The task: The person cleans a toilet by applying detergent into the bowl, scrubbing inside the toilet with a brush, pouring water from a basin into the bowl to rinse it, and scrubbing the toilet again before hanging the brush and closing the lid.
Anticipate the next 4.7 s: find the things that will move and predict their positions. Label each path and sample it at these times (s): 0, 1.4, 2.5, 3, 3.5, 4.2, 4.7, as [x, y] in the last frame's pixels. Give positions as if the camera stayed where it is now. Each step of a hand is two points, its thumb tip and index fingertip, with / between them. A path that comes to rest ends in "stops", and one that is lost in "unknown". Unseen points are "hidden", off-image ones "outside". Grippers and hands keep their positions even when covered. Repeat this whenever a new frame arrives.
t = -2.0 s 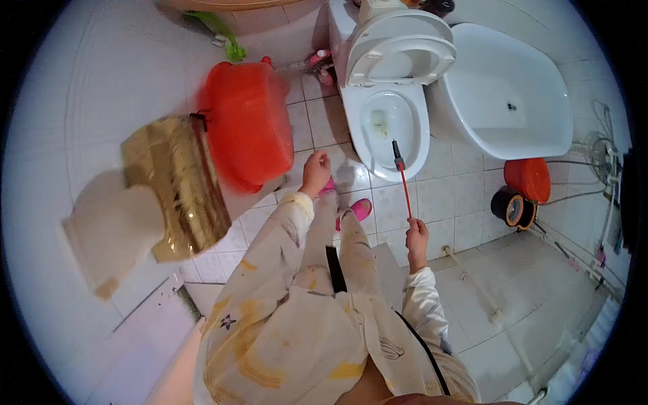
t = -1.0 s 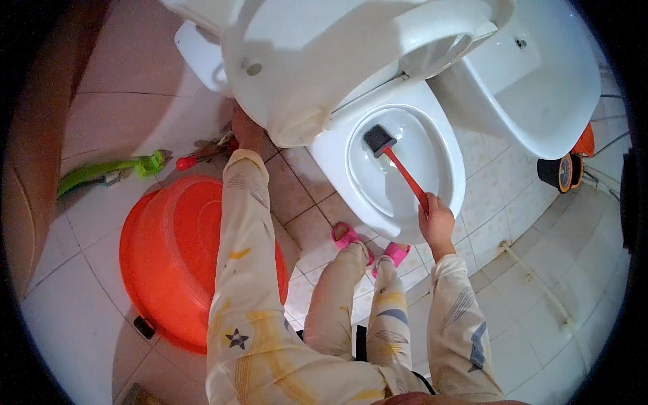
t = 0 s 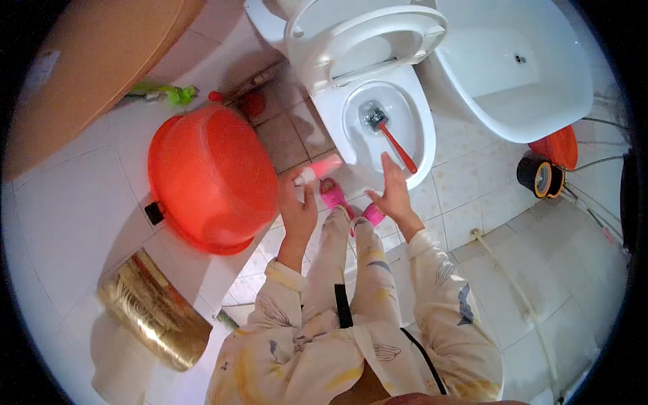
pink detergent bottle: [322, 168] [407, 239] [397, 202] [397, 187] [382, 123] [362, 129] [397, 176]
white bottle cap: [303, 178] [379, 209] [339, 170] [316, 203] [309, 201] [309, 205] [310, 207]
left hand: [306, 184]/[298, 173] [383, 210]/[384, 199] [331, 159]/[333, 165] [309, 196]/[314, 199] [303, 197]/[306, 202] [305, 202]/[309, 207] [303, 202]/[307, 207]
right hand: [375, 188]/[389, 155] [404, 239]/[410, 228] [403, 218]/[411, 208] [404, 191]/[411, 190] [395, 137]/[400, 134] [372, 131]/[374, 135] [409, 174]/[412, 168]

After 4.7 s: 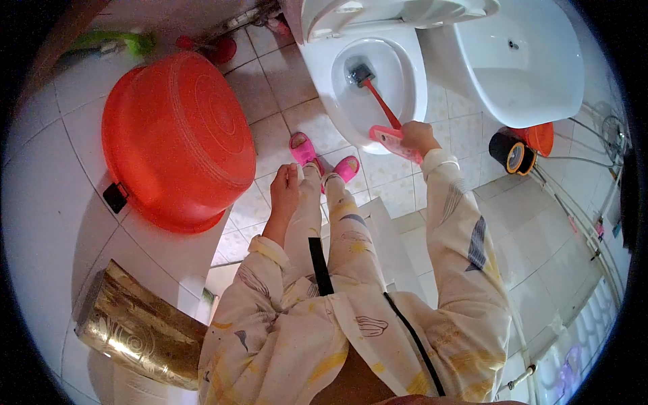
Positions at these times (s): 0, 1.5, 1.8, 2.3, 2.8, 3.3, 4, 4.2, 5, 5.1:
pink detergent bottle: [396, 143] [370, 81] [376, 132] [393, 148] [399, 163] [400, 164] [394, 159] [390, 158] [363, 149] [358, 145]
white bottle cap: [300, 172] hidden [296, 175] [344, 118] [414, 134] [436, 162] [400, 152] [378, 136] [346, 145] [343, 141]
left hand: [293, 167]/[295, 172] [293, 174]/[295, 179] [303, 172]/[296, 171] [354, 121]/[346, 119] [416, 127]/[408, 136] [433, 166]/[442, 144] [408, 152]/[397, 137] [408, 165]/[410, 141] [351, 136]/[341, 129] [346, 135]/[337, 129]
right hand: [405, 141]/[407, 135] [376, 79]/[370, 77] [381, 136]/[387, 133] [398, 168]/[396, 162] [407, 191]/[408, 181] [407, 191]/[411, 180] [407, 181]/[414, 171] [399, 183]/[404, 171] [375, 168]/[378, 154] [368, 165]/[369, 144]

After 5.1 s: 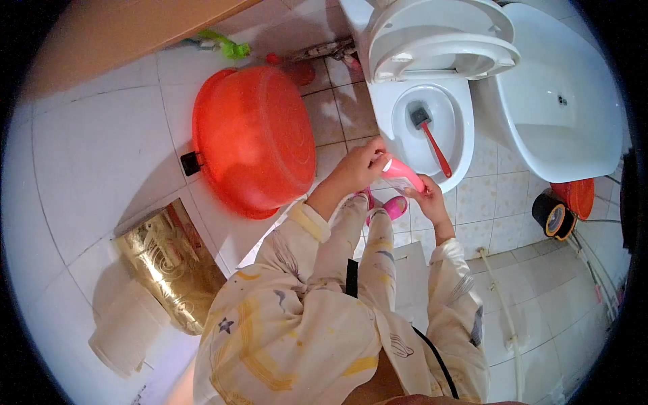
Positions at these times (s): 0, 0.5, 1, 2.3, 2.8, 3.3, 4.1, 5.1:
red-handled toilet brush: [433, 143] [433, 143] [433, 143] [432, 131] [431, 129] [426, 132] [440, 154] [444, 143]
pink detergent bottle: [402, 175] [308, 45] [319, 45] hidden hidden [336, 39] stops
left hand: [389, 159]/[383, 154] [307, 43]/[300, 43] [321, 29]/[318, 28] [358, 229]/[355, 219] [356, 278]/[349, 270] [347, 286]/[341, 280] [347, 294]/[341, 289] [435, 299]/[432, 297]
right hand: [408, 195]/[411, 177] [403, 214]/[420, 187] [396, 218]/[413, 198] [438, 157]/[439, 153] [437, 146]/[438, 146] [429, 152]/[431, 150] [447, 168]/[449, 167] [462, 146]/[461, 142]

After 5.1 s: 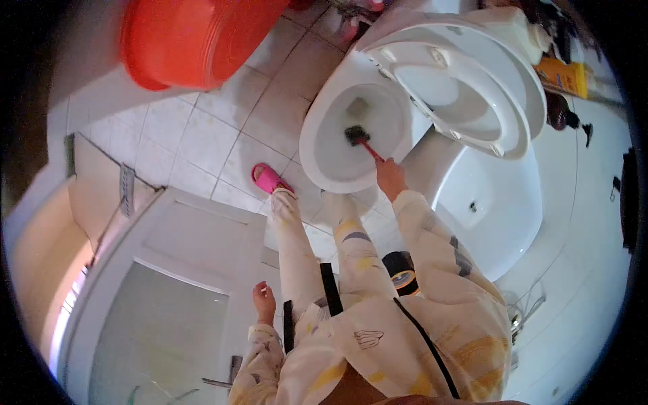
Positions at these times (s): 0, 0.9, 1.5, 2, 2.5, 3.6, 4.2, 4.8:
red-handled toilet brush: [371, 151] [356, 130] [386, 149] [333, 138] [333, 131] [368, 115] [363, 127] [386, 164]
left hand: [267, 287]/[264, 282] [293, 304]/[292, 301] [289, 300]/[288, 297] [288, 298]/[288, 296] [285, 301]/[285, 298] [286, 303]/[285, 300] [297, 302]/[297, 299] [297, 303]/[297, 299]
right hand: [383, 166]/[383, 162] [367, 145]/[370, 143] [395, 164]/[398, 162] [336, 154]/[332, 155] [334, 156]/[336, 146] [378, 121]/[378, 120] [372, 139]/[375, 136] [399, 173]/[401, 170]

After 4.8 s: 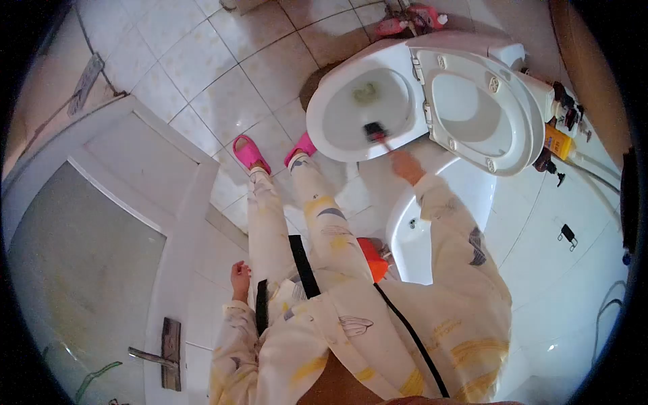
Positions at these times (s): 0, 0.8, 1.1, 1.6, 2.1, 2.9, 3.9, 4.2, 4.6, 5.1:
red-handled toilet brush: [387, 146] [393, 104] [393, 105] [354, 128] [373, 112] [333, 139] [364, 100] [366, 99] [395, 113] [404, 109]
left hand: [244, 265]/[243, 261] [253, 271]/[252, 267] [265, 268]/[261, 264] [265, 264]/[260, 260] [255, 264]/[251, 259] [236, 264]/[234, 259] [228, 265]/[228, 262] [230, 263]/[227, 260] [234, 262]/[233, 258] [243, 261]/[242, 258]
right hand: [397, 157]/[398, 157] [413, 93]/[417, 94] [405, 86]/[409, 85] [377, 139]/[385, 144] [386, 133]/[390, 144] [336, 154]/[330, 158] [365, 106]/[363, 110] [368, 103]/[369, 106] [404, 128]/[404, 122] [412, 126]/[410, 124]

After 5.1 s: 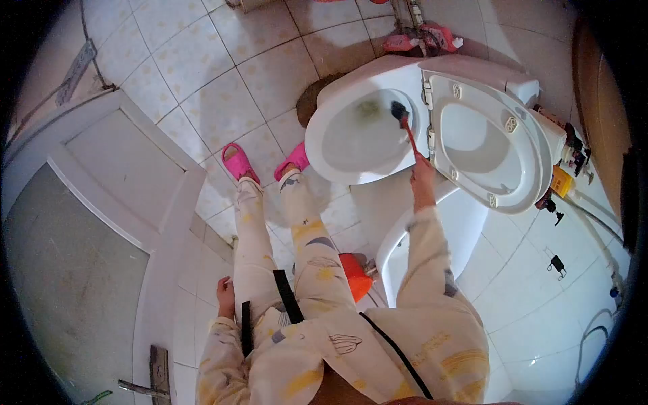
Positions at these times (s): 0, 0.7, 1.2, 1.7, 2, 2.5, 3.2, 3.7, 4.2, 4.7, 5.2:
red-handled toilet brush: [410, 135] [386, 173] [389, 148] [385, 156] [384, 121] [372, 132] [352, 166] [348, 159] [340, 166] [359, 169] [356, 138]
left hand: [230, 281]/[228, 277] [219, 278]/[218, 275] [204, 277]/[203, 271] [196, 275]/[194, 270] [196, 272]/[194, 267] [196, 274]/[196, 270] [215, 281]/[214, 277] [216, 281]/[216, 277] [219, 281]/[219, 278] [229, 284]/[230, 281] [246, 290]/[247, 288]
right hand: [416, 153]/[415, 151] [384, 190]/[380, 192] [380, 151]/[375, 150] [374, 162]/[366, 163] [372, 134]/[362, 135] [374, 147]/[363, 154] [364, 191]/[364, 186] [348, 173]/[349, 171] [349, 179]/[350, 181] [378, 182]/[380, 179] [360, 148]/[359, 150]

